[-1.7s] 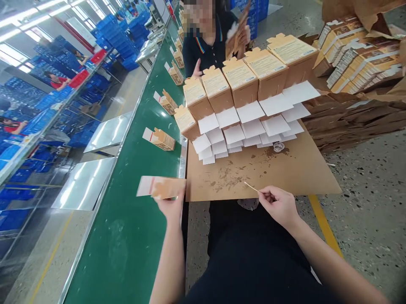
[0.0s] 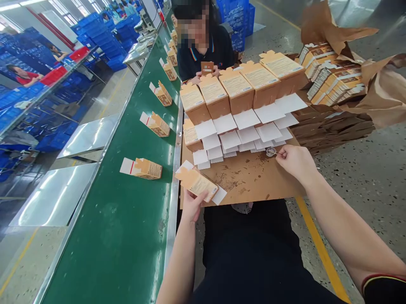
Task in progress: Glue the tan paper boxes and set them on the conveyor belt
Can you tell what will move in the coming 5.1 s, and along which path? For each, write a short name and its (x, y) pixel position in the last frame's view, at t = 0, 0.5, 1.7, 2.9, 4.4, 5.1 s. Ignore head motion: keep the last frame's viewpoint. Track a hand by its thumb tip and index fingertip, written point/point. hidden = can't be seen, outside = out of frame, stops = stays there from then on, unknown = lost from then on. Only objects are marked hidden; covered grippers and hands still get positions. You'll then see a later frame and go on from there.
thin glue swab: (275, 153) (233, 198) (246, 191) (262, 180) (239, 188) (258, 188)
tan paper box: (199, 183) (200, 182) (193, 187) (164, 116) stops
tan paper box: hidden hidden (181, 123) hidden (207, 184) (156, 195)
left hand: (206, 189)/(195, 177) (209, 188)/(199, 180) (206, 192)/(193, 186) unknown
right hand: (272, 153)/(280, 159) (243, 199)/(244, 206) (252, 195)/(253, 201) (267, 184)/(269, 189) (245, 192)/(246, 198) (263, 192)/(264, 198)

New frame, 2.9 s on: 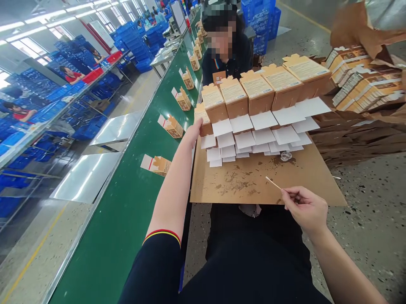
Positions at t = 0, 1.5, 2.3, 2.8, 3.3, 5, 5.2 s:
thin glue swab: (275, 184) (249, 190) (269, 192) (297, 180) (298, 177) (238, 190) (247, 188)
tan paper box: hidden (218, 180) (172, 184) (181, 153) stops
tan paper box: hidden (200, 121) (200, 121) (200, 121) (200, 120) (213, 176) (205, 178)
right hand: (279, 188)/(281, 194) (255, 195)/(255, 200) (275, 196)/(275, 203) (300, 185)/(302, 190) (303, 184)/(304, 188) (245, 196)/(245, 203) (253, 193)/(252, 199)

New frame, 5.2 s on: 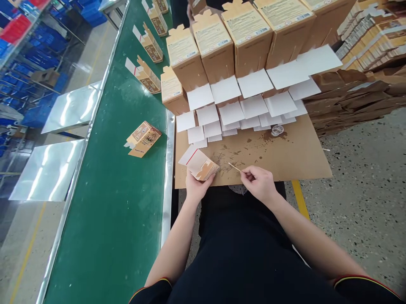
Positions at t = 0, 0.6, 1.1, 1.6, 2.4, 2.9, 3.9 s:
thin glue swab: (236, 168) (246, 168) (263, 161) (263, 159) (231, 179) (239, 172) (250, 166)
tan paper box: (183, 165) (151, 175) (132, 91) stops
tan paper box: (173, 90) (173, 90) (173, 90) (172, 90) (199, 158) (207, 164) (132, 181)
right hand: (242, 173)/(241, 178) (253, 172)/(252, 178) (268, 165)/(267, 170) (269, 164)/(269, 170) (239, 182)/(240, 190) (246, 177)/(245, 182) (257, 171)/(257, 178)

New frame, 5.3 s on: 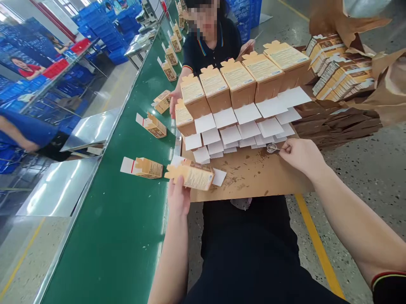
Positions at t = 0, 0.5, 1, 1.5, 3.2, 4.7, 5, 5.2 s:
thin glue swab: (278, 149) (229, 190) (240, 187) (246, 186) (240, 186) (274, 177) (284, 161) (280, 152)
tan paper box: (192, 176) (192, 171) (198, 168) (184, 179) (197, 183) (154, 125) stops
tan paper box: hidden hidden hidden hidden hidden (174, 102) (137, 104) (171, 140)
left hand: (182, 173)/(181, 165) (193, 180)/(182, 173) (197, 175)/(185, 162) (186, 187)/(178, 188) (208, 192)/(189, 182) (173, 99)/(173, 104) (147, 118)/(148, 108) (169, 160)/(168, 142)
right hand: (285, 151)/(283, 155) (237, 194)/(238, 201) (248, 191)/(247, 196) (252, 190)/(253, 195) (249, 191)/(248, 197) (280, 182)/(278, 186) (289, 166)/(288, 171) (281, 155)/(286, 162)

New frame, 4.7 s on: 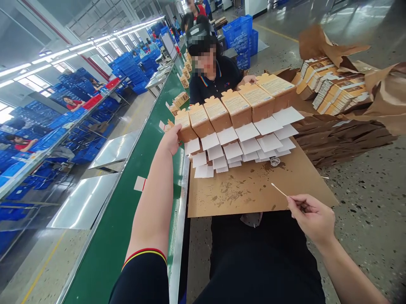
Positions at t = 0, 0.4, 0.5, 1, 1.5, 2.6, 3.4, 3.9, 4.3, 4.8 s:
thin glue swab: (280, 191) (289, 174) (284, 165) (285, 163) (237, 210) (249, 205) (268, 192) (270, 187) (281, 162) (268, 175)
tan paper box: (184, 126) (154, 132) (176, 161) (204, 192) (202, 191) (219, 199) (163, 155) stops
tan paper box: hidden (193, 139) (193, 139) (193, 139) (193, 139) (193, 139) (193, 139) (194, 138) (167, 160) (201, 193)
left hand: (183, 123)/(183, 126) (162, 141)/(163, 132) (179, 176)/(178, 159) (215, 204)/(204, 190) (215, 201)/(202, 193) (228, 208)/(216, 201) (158, 220)/(142, 225) (195, 132)/(193, 134) (174, 162)/(176, 155) (211, 196)/(199, 189)
right hand: (286, 196)/(286, 201) (294, 180)/(295, 185) (286, 168)/(292, 175) (284, 164)/(292, 170) (245, 214)/(247, 221) (257, 209)/(257, 216) (272, 196)/(276, 202) (276, 191)/(280, 196) (279, 162)/(289, 170) (272, 182)/(272, 186)

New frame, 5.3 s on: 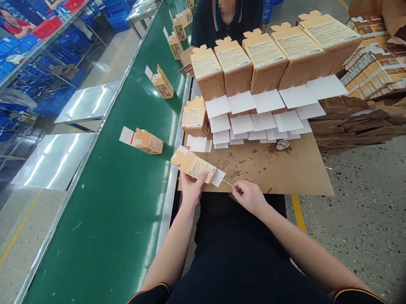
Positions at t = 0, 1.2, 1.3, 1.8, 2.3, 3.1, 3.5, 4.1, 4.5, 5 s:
thin glue swab: (228, 183) (253, 175) (252, 174) (268, 168) (279, 169) (279, 151) (228, 185) (242, 175) (243, 181) (260, 177)
tan paper box: (195, 165) (136, 177) (135, 177) (157, 120) stops
tan paper box: (194, 117) (194, 117) (194, 117) (194, 117) (195, 134) (197, 166) (201, 166) (211, 171) (212, 171) (147, 180)
left hand: (207, 171)/(193, 164) (154, 175)/(126, 180) (153, 178)/(124, 182) (166, 130)/(164, 130) unknown
right hand: (235, 187)/(235, 194) (259, 180)/(259, 186) (259, 179)/(259, 185) (273, 173)/(273, 178) (286, 174)/(285, 179) (277, 157)/(280, 163) (234, 189)/(234, 195) (248, 180)/(247, 186) (249, 185)/(248, 191) (264, 182)/(263, 187)

